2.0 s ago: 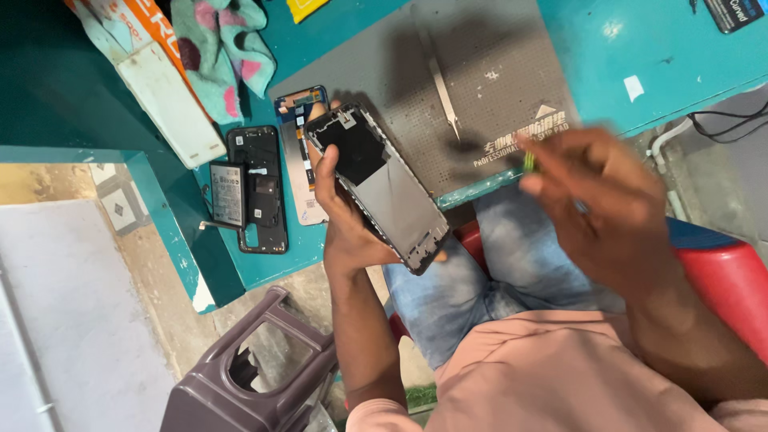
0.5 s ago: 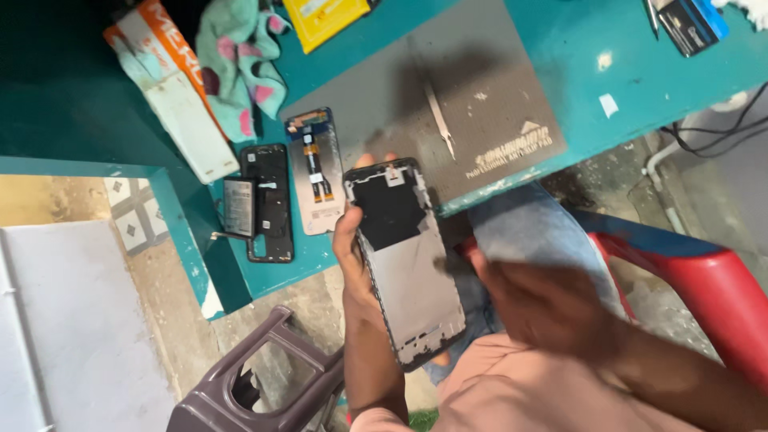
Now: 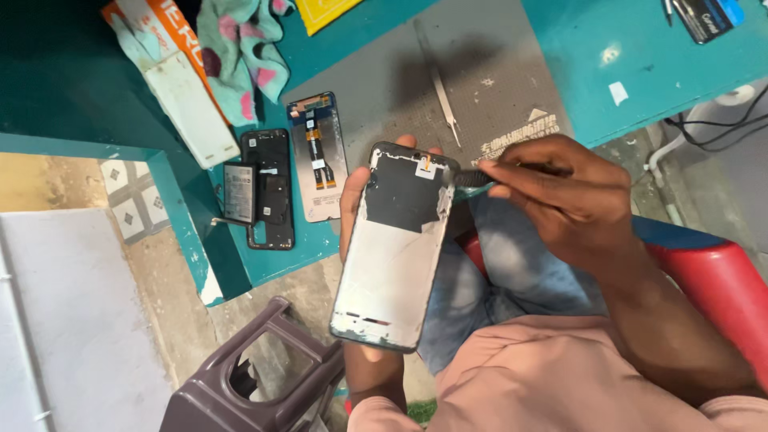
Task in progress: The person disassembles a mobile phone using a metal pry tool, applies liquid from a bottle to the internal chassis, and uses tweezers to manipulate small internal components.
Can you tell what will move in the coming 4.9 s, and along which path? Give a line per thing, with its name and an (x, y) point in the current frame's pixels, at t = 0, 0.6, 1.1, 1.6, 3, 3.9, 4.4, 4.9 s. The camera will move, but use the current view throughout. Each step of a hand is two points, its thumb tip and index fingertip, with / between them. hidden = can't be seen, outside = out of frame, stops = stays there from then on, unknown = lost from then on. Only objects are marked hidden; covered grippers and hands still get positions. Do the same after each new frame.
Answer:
grey and black phone chassis: (395, 246) (403, 245) (415, 246) (418, 231) (408, 218) (338, 216) (352, 202) (365, 199)
green and black toothbrush: (482, 184) (457, 298) (471, 197) (553, 39) hidden (593, 71) stops
left hand: (365, 175)/(406, 144) (364, 176)/(400, 139) (395, 228)/(384, 181) (380, 159)/(416, 132) (371, 168)/(394, 149) (434, 246)/(250, 225) (422, 205)/(272, 235) (391, 208)/(264, 222)
right hand: (498, 191)/(489, 164) (475, 289)/(462, 283) (489, 194)/(482, 194) (542, 73)/(554, 15) (456, 172)/(460, 186) (450, 226)/(428, 171) (434, 268)/(408, 174) (442, 259)/(420, 173)

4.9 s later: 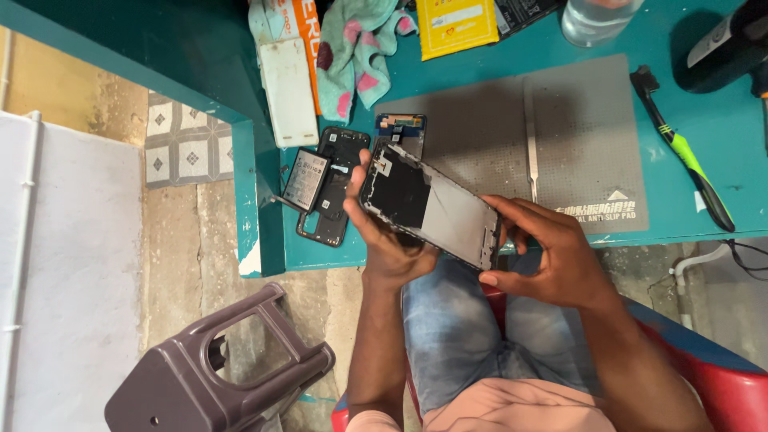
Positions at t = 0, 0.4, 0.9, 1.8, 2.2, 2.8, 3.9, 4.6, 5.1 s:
grey and black phone chassis: (431, 205) (434, 208) (464, 220) (436, 214) (444, 204) (426, 211) (414, 210) (419, 207) (423, 208)
metal tweezers: (530, 138) (530, 138) (530, 138) (533, 139) (517, 139) (499, 140) (514, 147) (513, 148) (508, 153)
left hand: (448, 221)/(342, 199) (468, 246)/(363, 186) (484, 229)/(509, 236) (475, 254)/(422, 205) (480, 247)/(425, 186) (465, 252)/(424, 175) (389, 215)/(406, 183) (451, 253)/(416, 181) (458, 251)/(423, 176)
right hand: (485, 282)/(487, 196) (482, 294)/(493, 211) (521, 301)/(498, 267) (525, 180)/(532, 142) (492, 181)/(506, 157) (481, 186)/(491, 156) (484, 186)/(499, 169) (486, 187)/(499, 169) (485, 192)/(497, 178)

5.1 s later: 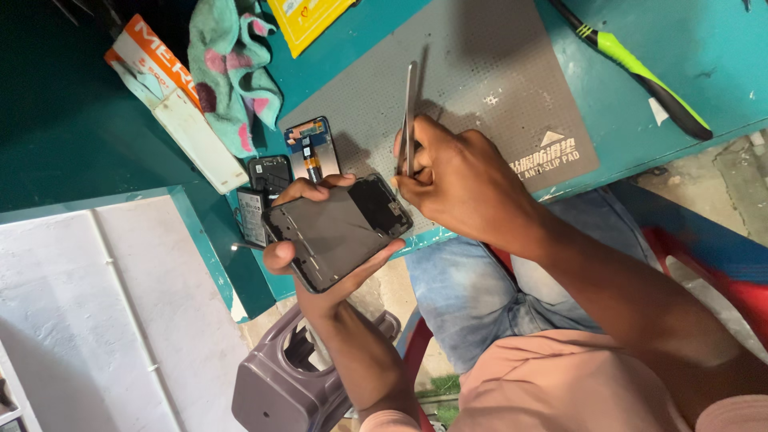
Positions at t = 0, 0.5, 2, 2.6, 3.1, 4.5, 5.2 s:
metal tweezers: (408, 122) (408, 128) (491, 241) (489, 240) (491, 238) (479, 237) (486, 239)
left hand: (399, 254)/(322, 198) (402, 251)/(307, 207) (377, 265)/(336, 198) (283, 266)/(323, 198) (281, 270)/(325, 198) (285, 267)/(330, 198) (279, 263)/(324, 191)
right hand: (402, 180)/(410, 156) (403, 184)/(413, 162) (460, 263)/(449, 216) (463, 239)/(458, 213) stops

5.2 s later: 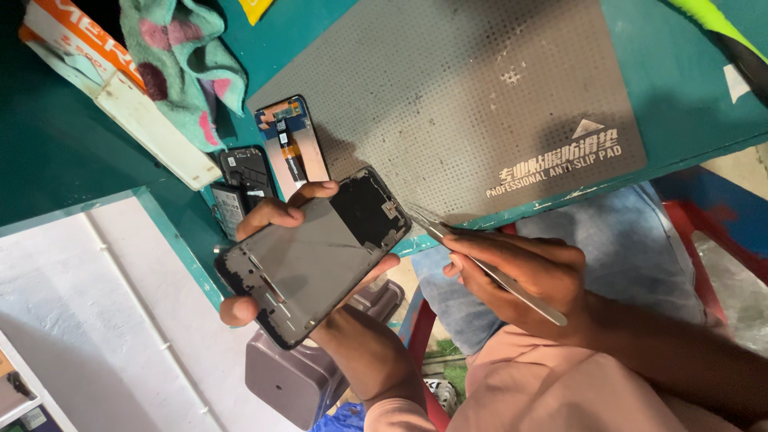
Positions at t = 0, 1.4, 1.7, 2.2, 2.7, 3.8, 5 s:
metal tweezers: (486, 264) (487, 275) (524, 278) (641, 270) (653, 240) (643, 280) (640, 241)
left hand: (245, 316)/(288, 222) (255, 300)/(294, 226) (297, 303)/(295, 226) (282, 297)/(297, 221) (383, 275)/(299, 209) (396, 254)/(256, 279) (388, 268)/(290, 214)
right hand: (453, 260)/(451, 233) (457, 267)/(456, 235) (485, 271)/(479, 240) (590, 244)/(589, 230) (618, 221)/(607, 203) (618, 249)/(603, 248) (624, 256)/(612, 256)

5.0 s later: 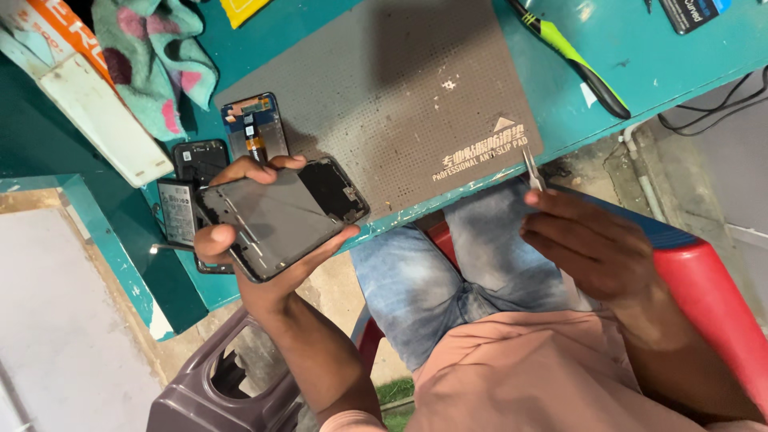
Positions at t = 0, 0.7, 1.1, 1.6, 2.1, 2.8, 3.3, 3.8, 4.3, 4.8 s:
grey and black phone chassis: (283, 217) (290, 218) (286, 217) (293, 218) (290, 219) (304, 204) (299, 209) (294, 209) (294, 210) (292, 216)
metal tweezers: (545, 216) (506, 231) (507, 242) (500, 231) (455, 224) (446, 224) (447, 219) (449, 224) stops
left hand: (355, 243)/(275, 182) (367, 235)/(245, 224) (367, 233)/(245, 221) (367, 236)/(255, 213) (267, 246)/(281, 185) (259, 230)/(296, 169) (268, 238)/(291, 179) (254, 238)/(288, 175) (252, 237)/(285, 175) (286, 244)/(283, 185)
right hand: (536, 231)/(528, 229) (490, 216)/(483, 218) (496, 225)/(485, 227) (459, 228)/(451, 195) (432, 248)/(423, 207) (425, 230)/(420, 197) (428, 221)/(424, 194) (432, 226)/(425, 203) stops

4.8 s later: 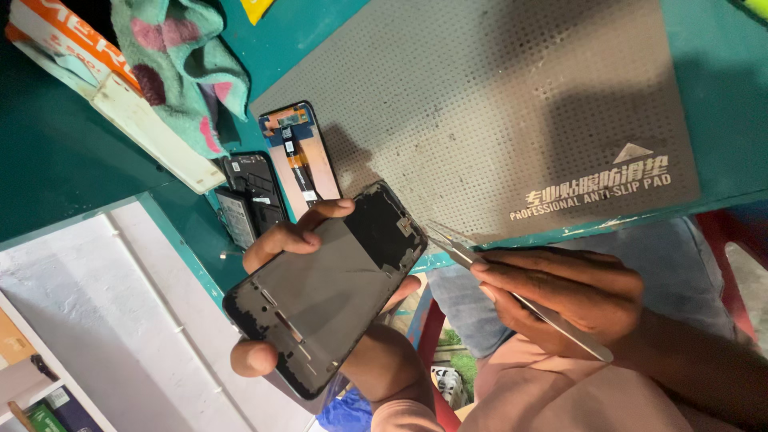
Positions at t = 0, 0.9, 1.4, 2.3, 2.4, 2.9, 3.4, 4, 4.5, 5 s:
metal tweezers: (516, 292) (517, 293) (517, 292) (505, 295) (492, 284) (489, 291) (481, 297) (465, 289) (467, 281) (470, 278)
left hand: (319, 333)/(313, 242) (288, 347)/(311, 245) (320, 333)/(315, 242) (266, 337)/(311, 239) (266, 336)/(309, 236) (265, 340)/(310, 244) (267, 334)/(310, 245) (292, 334)/(309, 252) (265, 332)/(300, 250) (272, 342)/(305, 254)
right hand: (490, 282)/(482, 265) (492, 282)/(484, 263) (485, 282)/(481, 265) (471, 287)/(470, 265) (466, 278)/(464, 256) (463, 280)/(459, 260) (454, 286)/(452, 270) (442, 279)/(437, 261) (444, 274)/(441, 250) (445, 271)/(442, 251)

